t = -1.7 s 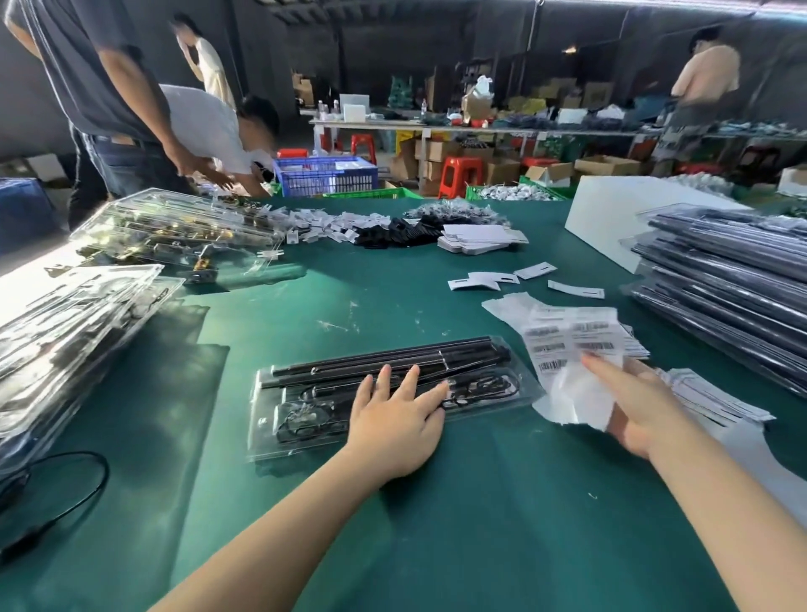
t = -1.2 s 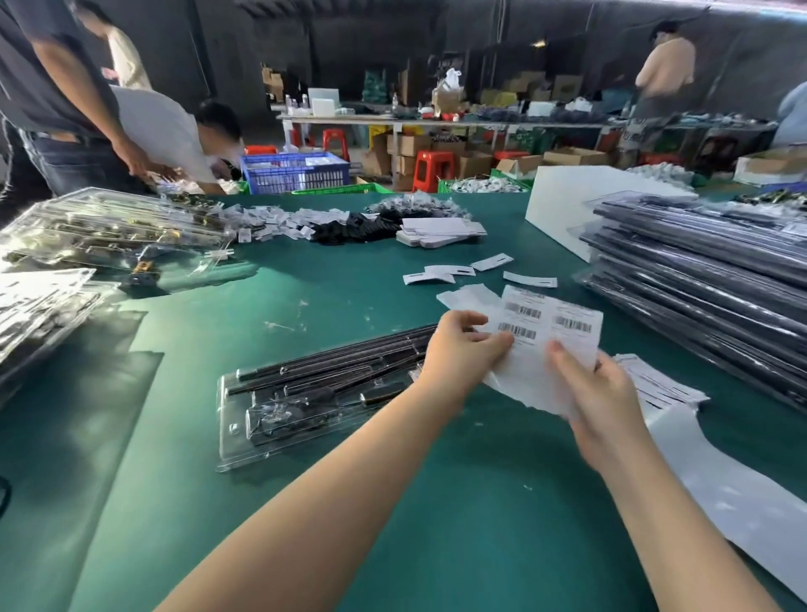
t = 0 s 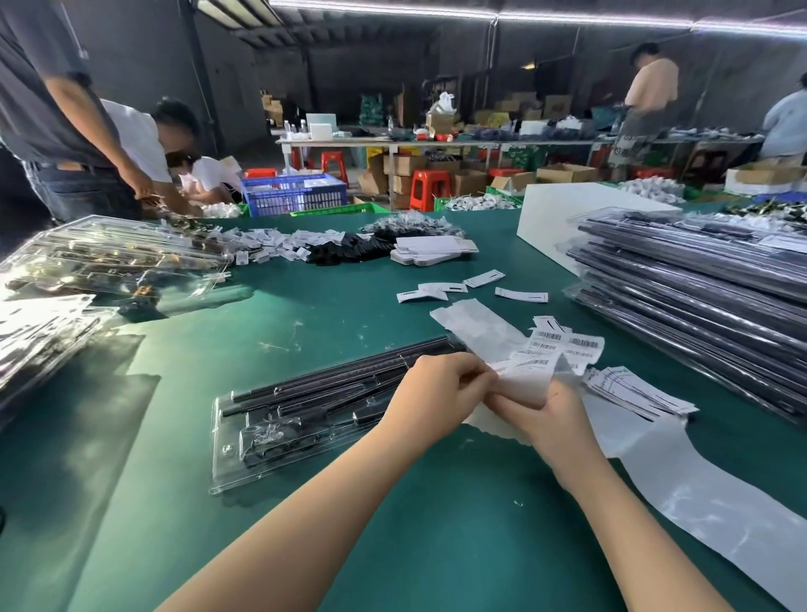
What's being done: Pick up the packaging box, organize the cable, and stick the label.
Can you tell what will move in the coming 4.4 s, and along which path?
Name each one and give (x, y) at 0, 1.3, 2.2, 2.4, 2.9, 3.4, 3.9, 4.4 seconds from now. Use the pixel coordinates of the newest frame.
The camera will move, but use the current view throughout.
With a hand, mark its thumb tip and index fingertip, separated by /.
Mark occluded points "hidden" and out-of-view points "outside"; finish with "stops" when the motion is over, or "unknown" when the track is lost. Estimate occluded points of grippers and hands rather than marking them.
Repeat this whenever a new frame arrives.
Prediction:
white barcode label backing strip: (536, 370) (508, 364) (507, 361) (512, 362) (506, 362) (482, 361) (422, 373) (422, 373)
small barcode sticker: hidden (483, 349) (495, 373) (499, 376) (506, 379) (407, 380) (294, 382) (286, 379)
left hand: (492, 375)/(493, 379) (461, 393)/(474, 337) (485, 392)/(488, 358) (487, 393)/(483, 359) (484, 403)/(491, 376) (469, 362)/(476, 375) (292, 375)/(300, 391) (268, 382)/(270, 395)
right hand: (485, 394)/(481, 382) (483, 394)/(478, 378) (495, 371)/(495, 371) (503, 368)/(501, 374) (511, 367)/(508, 375) (526, 340)/(525, 345) (299, 370)/(312, 382) (303, 358)/(307, 365)

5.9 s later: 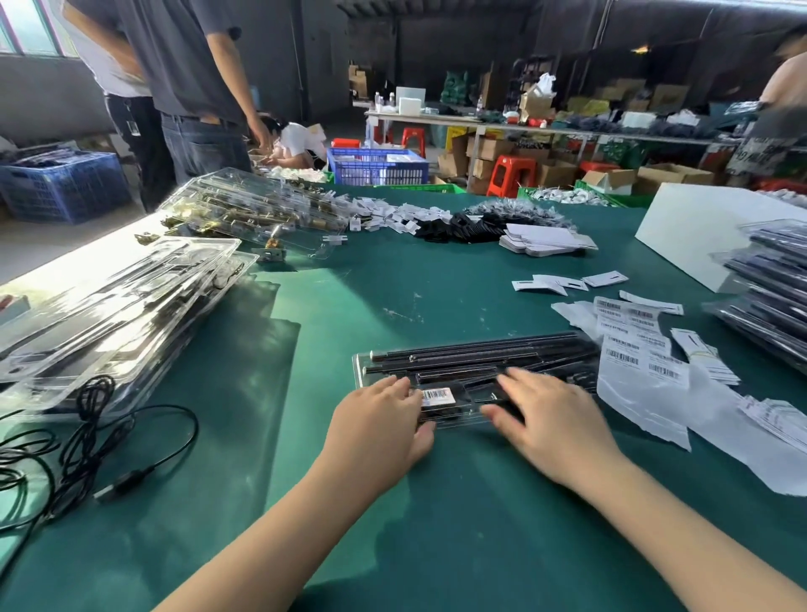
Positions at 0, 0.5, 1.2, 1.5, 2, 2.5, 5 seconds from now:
clear blister pack with black rods and white card: (477, 379) (452, 378) (486, 353) (422, 348) (424, 353) hidden outside
small barcode sticker: (436, 396) (378, 385) (374, 331) hidden hidden hidden hidden
left hand: (432, 413)/(427, 386) (372, 378)/(367, 375) (354, 347)/(337, 313) (374, 339)/(416, 354) (415, 368)/(419, 363) unknown
right hand: (486, 400)/(491, 374) (550, 406)/(580, 370) (575, 362)/(557, 357) (484, 426)/(439, 379) (497, 388)/(480, 389) unknown

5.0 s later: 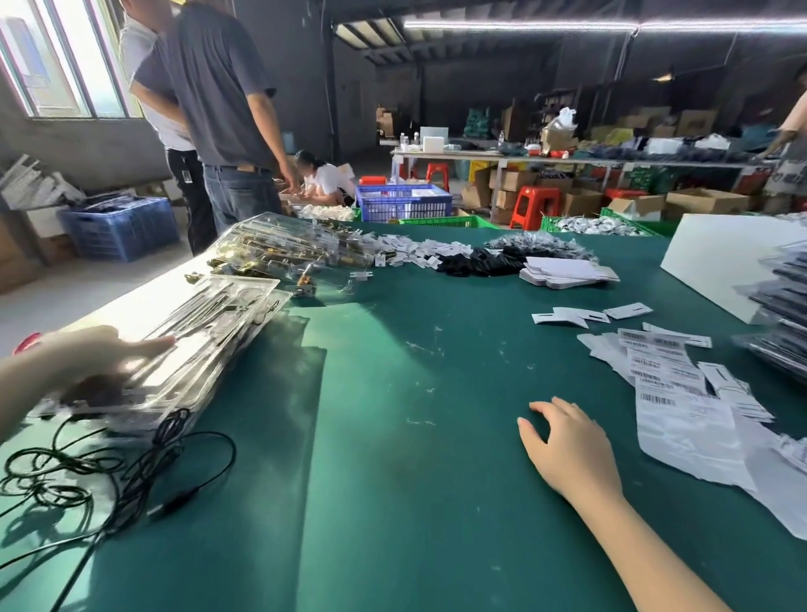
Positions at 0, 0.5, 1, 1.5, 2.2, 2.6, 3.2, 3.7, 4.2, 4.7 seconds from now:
clear blister pack with black rods and inline switch: hidden hidden (464, 274) (454, 360) (460, 415) (460, 402) (463, 407) (465, 409) (455, 411) (451, 413)
black USB cable: (44, 477) (216, 431) (466, 365) (629, 376) (624, 426) stops
right hand: (524, 418)/(534, 403) (527, 415)/(535, 401) (500, 392)/(461, 393) (655, 367)/(626, 375) (485, 405)/(493, 401) (503, 409)/(501, 388) (494, 402)/(494, 408) (495, 359)/(516, 361) (476, 386)/(475, 388) (474, 389)/(475, 389)

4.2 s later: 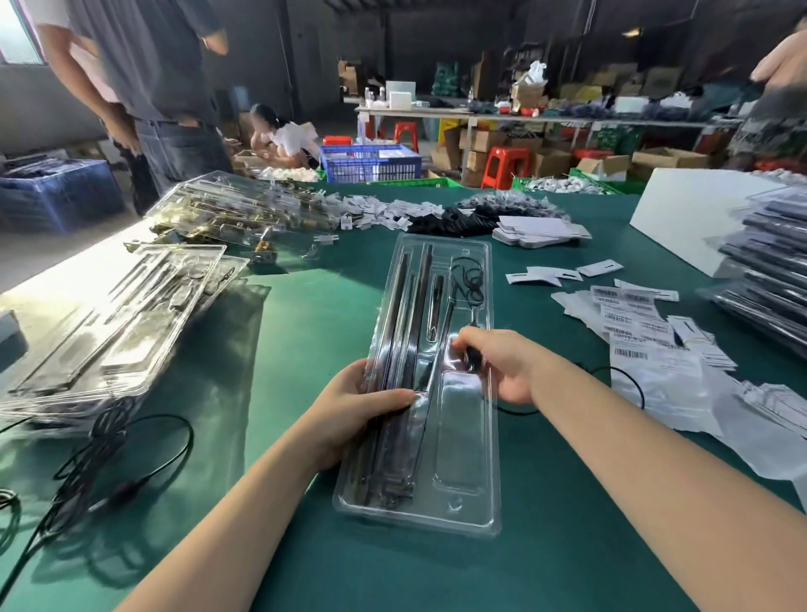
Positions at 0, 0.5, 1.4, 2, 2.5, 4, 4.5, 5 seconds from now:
clear blister pack with black rods and inline switch: (426, 379) (426, 380) (463, 411) (448, 384) (460, 384) (466, 385) (457, 384) (466, 357)
left hand: (414, 402)/(403, 376) (409, 401)/(402, 381) (493, 441)/(467, 382) (458, 398)/(461, 360) (438, 388)/(458, 372) (480, 435)/(459, 370) (495, 451)/(472, 381) (457, 435)/(463, 416)
right hand: (449, 350)/(448, 352) (447, 354)/(448, 353) (461, 370)/(449, 353) (471, 406)/(467, 370) (505, 497)/(543, 444) (510, 528)/(486, 498) (509, 499)/(490, 447) (507, 426)/(494, 398)

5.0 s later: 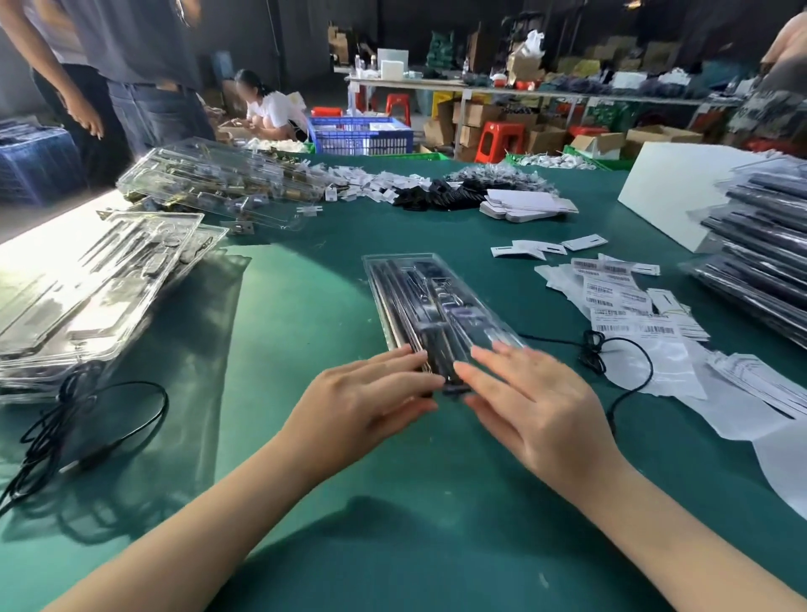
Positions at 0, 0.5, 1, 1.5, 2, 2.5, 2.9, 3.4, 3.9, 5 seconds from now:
clear blister pack with black rods and inline switch: (439, 322) (444, 315) (454, 320) (457, 326) (457, 326) (446, 327) (423, 299) (340, 316) stops
left hand: (428, 397)/(435, 380) (429, 376)/(434, 370) (433, 392)/(429, 379) (435, 397)/(428, 393) (435, 406)/(424, 406) (429, 427)/(413, 347) (410, 389)/(419, 358) (385, 358)/(412, 357) (378, 343)/(406, 346) (400, 351)/(417, 359)
right hand: (477, 389)/(466, 362) (463, 380)/(462, 360) (453, 392)/(454, 374) (453, 392)/(454, 386) (454, 412)/(463, 388) (445, 404)/(454, 417) (467, 395)/(469, 412) (499, 374)/(497, 372) (489, 368)/(486, 372) (483, 394)/(491, 382)

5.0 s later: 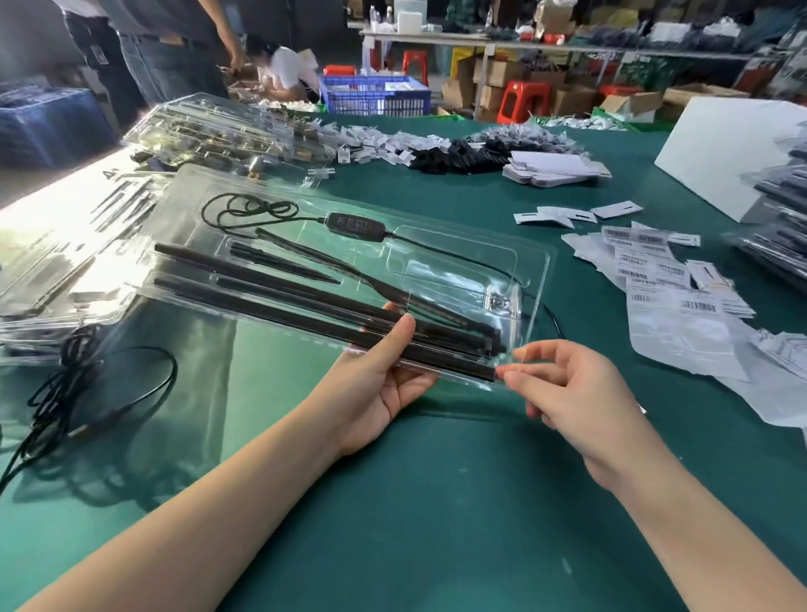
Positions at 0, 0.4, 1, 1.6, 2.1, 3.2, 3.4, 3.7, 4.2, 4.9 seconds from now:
clear blister pack with black rods and inline switch: (347, 278) (335, 286) (393, 315) (408, 345) (416, 296) stops
black USB cable: (552, 322) (552, 322) (552, 322) (588, 342) (587, 340) (612, 323) (607, 270) (500, 243) (455, 279) (459, 288)
left hand: (416, 322)/(435, 331) (400, 316)/(422, 325) (403, 343)/(423, 341) (387, 345)/(388, 298) (466, 410)/(438, 327) (572, 357)/(556, 330) (551, 304)/(570, 294) (491, 248)/(490, 265) (448, 259)/(480, 270) (444, 256)/(456, 275)
right hand: (505, 369)/(513, 357) (494, 357)/(517, 313) (567, 313)/(541, 318) (514, 365)/(527, 390) (510, 369)/(506, 368) (615, 338)/(628, 338) (596, 290)/(591, 292) (522, 234)/(531, 244) (458, 276)/(470, 279) (514, 339)/(526, 327)

